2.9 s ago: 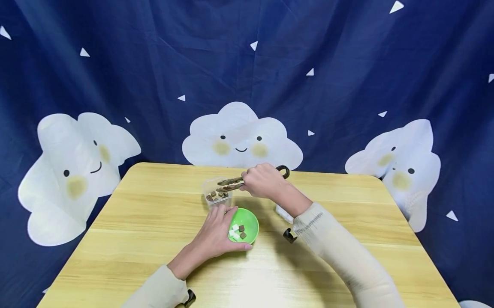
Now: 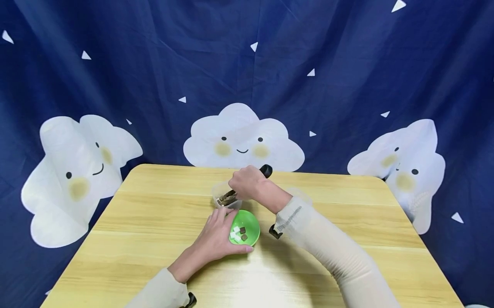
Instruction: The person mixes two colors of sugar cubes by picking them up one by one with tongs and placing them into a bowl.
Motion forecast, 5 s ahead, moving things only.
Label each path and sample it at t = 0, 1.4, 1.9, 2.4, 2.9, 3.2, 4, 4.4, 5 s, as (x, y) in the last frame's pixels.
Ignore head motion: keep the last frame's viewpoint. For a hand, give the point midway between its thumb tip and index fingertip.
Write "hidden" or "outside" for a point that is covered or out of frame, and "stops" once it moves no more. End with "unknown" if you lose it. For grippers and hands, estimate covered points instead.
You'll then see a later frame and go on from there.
metal tongs with black handle: (245, 185) (251, 181) (254, 178) (260, 178) (268, 180) (273, 182) (287, 205) (292, 208) (294, 211)
brown sugar cube: hidden hidden hidden hidden (234, 195) (236, 194) (248, 214) (251, 217) (248, 234)
right hand: (239, 192) (244, 188) (246, 188) (253, 188) (261, 190) (266, 194) (282, 214) (286, 218) (287, 220)

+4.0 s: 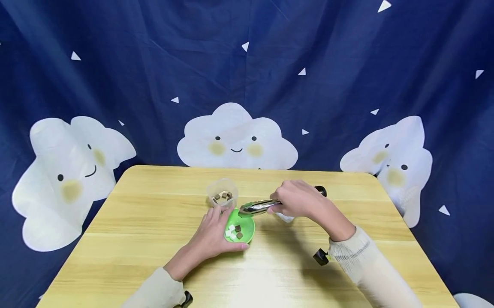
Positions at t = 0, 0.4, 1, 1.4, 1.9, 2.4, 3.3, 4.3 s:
metal tongs with black handle: (281, 202) (285, 205) (287, 208) (288, 207) (287, 205) (287, 202) (317, 203) (340, 218)
brown sugar cube: (242, 212) (246, 215) (244, 232) stops
right hand: (276, 211) (279, 215) (281, 217) (280, 218) (280, 216) (277, 210) (306, 201) (334, 219)

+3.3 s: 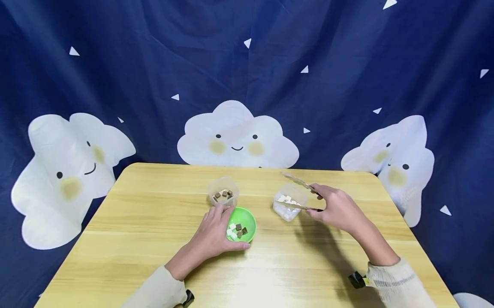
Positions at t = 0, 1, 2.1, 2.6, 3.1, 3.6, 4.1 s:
metal tongs with black handle: (318, 202) (342, 217) (344, 229) stops
right hand: (308, 200) (335, 218) (339, 229) (339, 231) stops

